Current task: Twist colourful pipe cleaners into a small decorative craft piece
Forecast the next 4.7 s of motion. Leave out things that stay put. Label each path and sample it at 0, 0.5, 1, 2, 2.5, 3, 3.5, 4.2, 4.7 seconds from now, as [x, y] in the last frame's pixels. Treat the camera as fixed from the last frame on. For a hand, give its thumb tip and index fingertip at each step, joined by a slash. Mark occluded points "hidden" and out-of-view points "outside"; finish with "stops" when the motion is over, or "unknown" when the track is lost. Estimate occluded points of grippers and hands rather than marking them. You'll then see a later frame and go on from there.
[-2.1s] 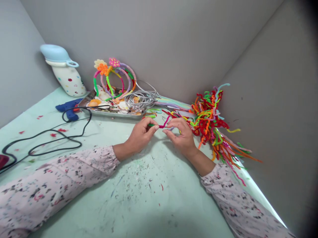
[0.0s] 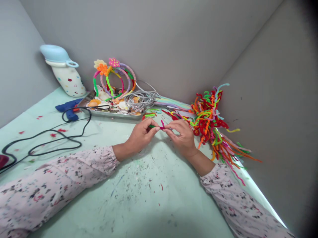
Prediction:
right hand: [165, 130]/[164, 128] [163, 131]/[164, 131] [165, 129]/[164, 131] [166, 128]/[164, 133] [166, 128]/[164, 134] [166, 128]/[165, 135] [166, 128]/[164, 135] [164, 131]/[165, 129] [164, 131]/[166, 130]

